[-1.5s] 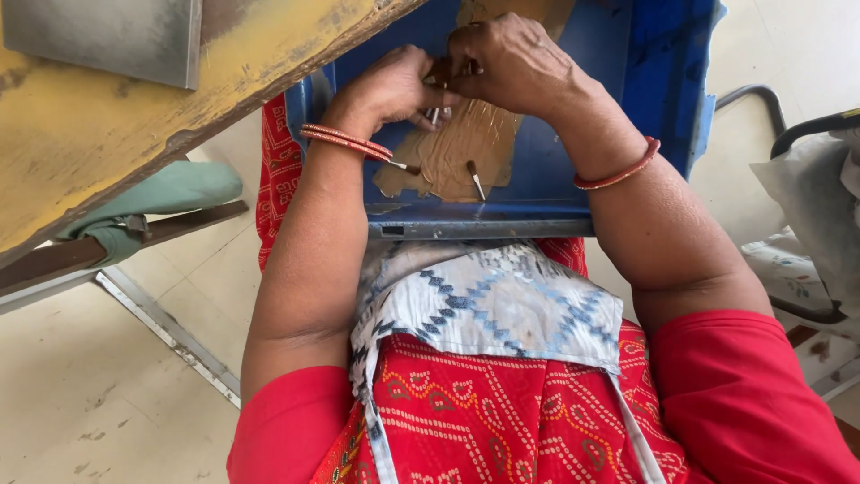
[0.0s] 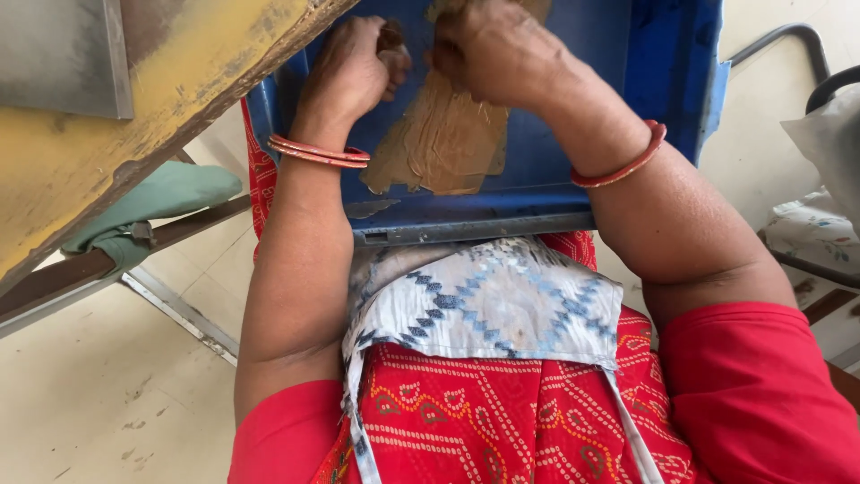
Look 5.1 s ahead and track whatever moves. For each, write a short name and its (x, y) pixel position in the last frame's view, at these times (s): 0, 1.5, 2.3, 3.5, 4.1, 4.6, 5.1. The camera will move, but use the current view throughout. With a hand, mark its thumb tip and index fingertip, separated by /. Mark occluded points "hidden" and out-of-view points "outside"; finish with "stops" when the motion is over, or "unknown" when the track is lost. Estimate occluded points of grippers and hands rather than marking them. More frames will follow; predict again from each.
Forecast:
blue plastic crate: (490, 114) (490, 114) (490, 114) (634, 187) (679, 105) (685, 27) (674, 11)
handful of small brush heads: (391, 40) (447, 50) outside hidden hidden hidden hidden
left hand: (410, 58)/(410, 48) (471, 85)/(469, 52) (492, 90)/(488, 91) (588, 209)/(615, 144) (477, 120)/(484, 118) (452, 88)/(462, 87) (446, 89)/(455, 90)
right hand: (433, 77)/(434, 77) (418, 69)/(413, 49) outside (598, 172)/(614, 152) (718, 94)/(723, 101) (660, 96)/(666, 102) (657, 83)/(685, 78)

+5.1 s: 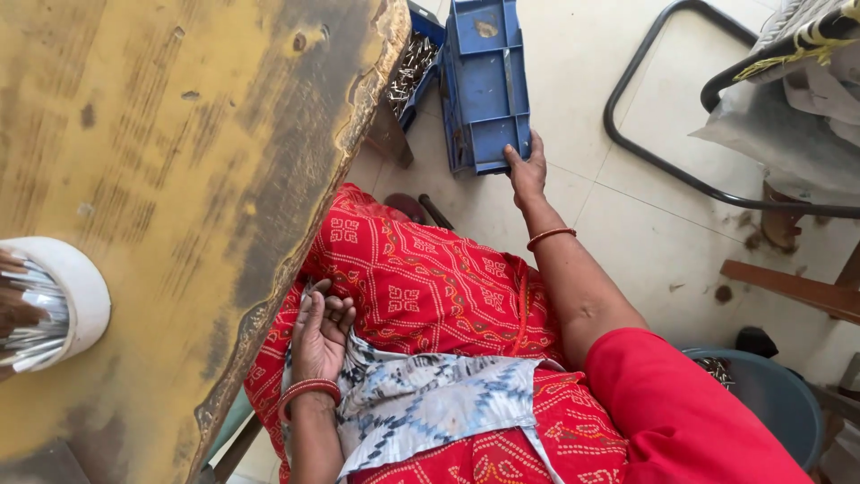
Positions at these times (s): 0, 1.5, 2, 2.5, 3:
blue plastic crate: (485, 83) (501, 67) stops
left hand: (313, 294)/(326, 282) (316, 306)/(331, 296) (302, 301)/(313, 286) (289, 293)/(299, 282) (289, 311)/(299, 295)
right hand: (506, 146)/(528, 127) (533, 296)/(536, 282) (635, 240)/(639, 220) unknown

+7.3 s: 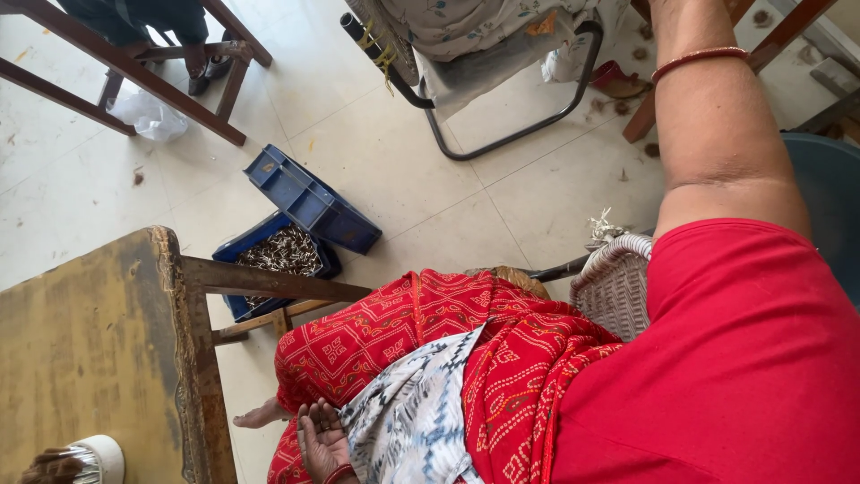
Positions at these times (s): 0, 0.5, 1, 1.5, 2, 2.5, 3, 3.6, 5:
round taped bundle of brush heads: hidden hidden hidden (356, 293) outside outside outside outside (101, 362)
left hand: (300, 417)/(303, 404) (302, 415)/(304, 403) (312, 404)/(314, 392) (320, 437)/(310, 407) outside outside outside outside (136, 348)/outside

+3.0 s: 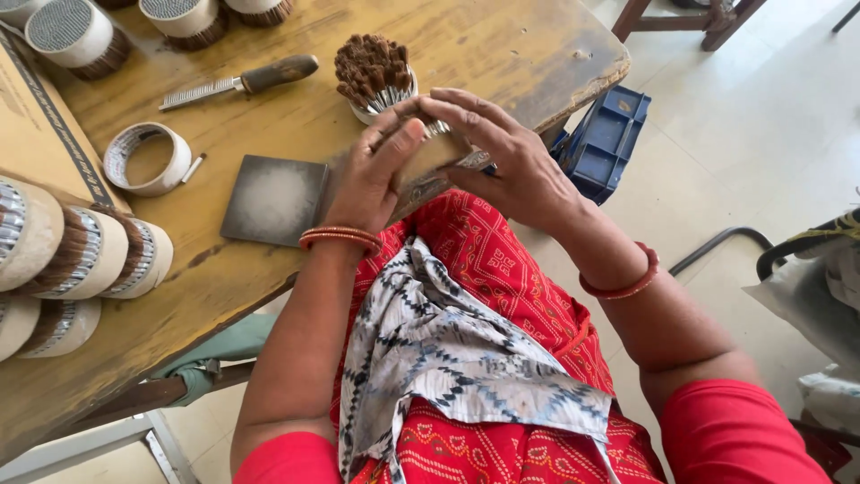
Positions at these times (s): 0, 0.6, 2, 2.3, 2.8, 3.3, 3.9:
round taped bundle of brush heads: (430, 145) (410, 142) (534, 72) (538, 89) (538, 99) (533, 90) (533, 90)
small bunch of metal-ferruled brush heads: hidden hidden hidden hidden (544, 59) (423, 151) (445, 179)
left hand: (415, 133)/(429, 106) (375, 104)/(400, 99) (557, 105)/outside (565, 120)/outside (565, 114)/(486, 0) (457, 149)/(462, 126) (476, 182)/(456, 130)
right hand: (444, 176)/(427, 111) (415, 162)/(396, 93) (573, 78)/(586, 17) (535, 76)/(532, 61) (547, 38)/(539, 39) (429, 196)/(387, 115) (440, 194)/(432, 165)

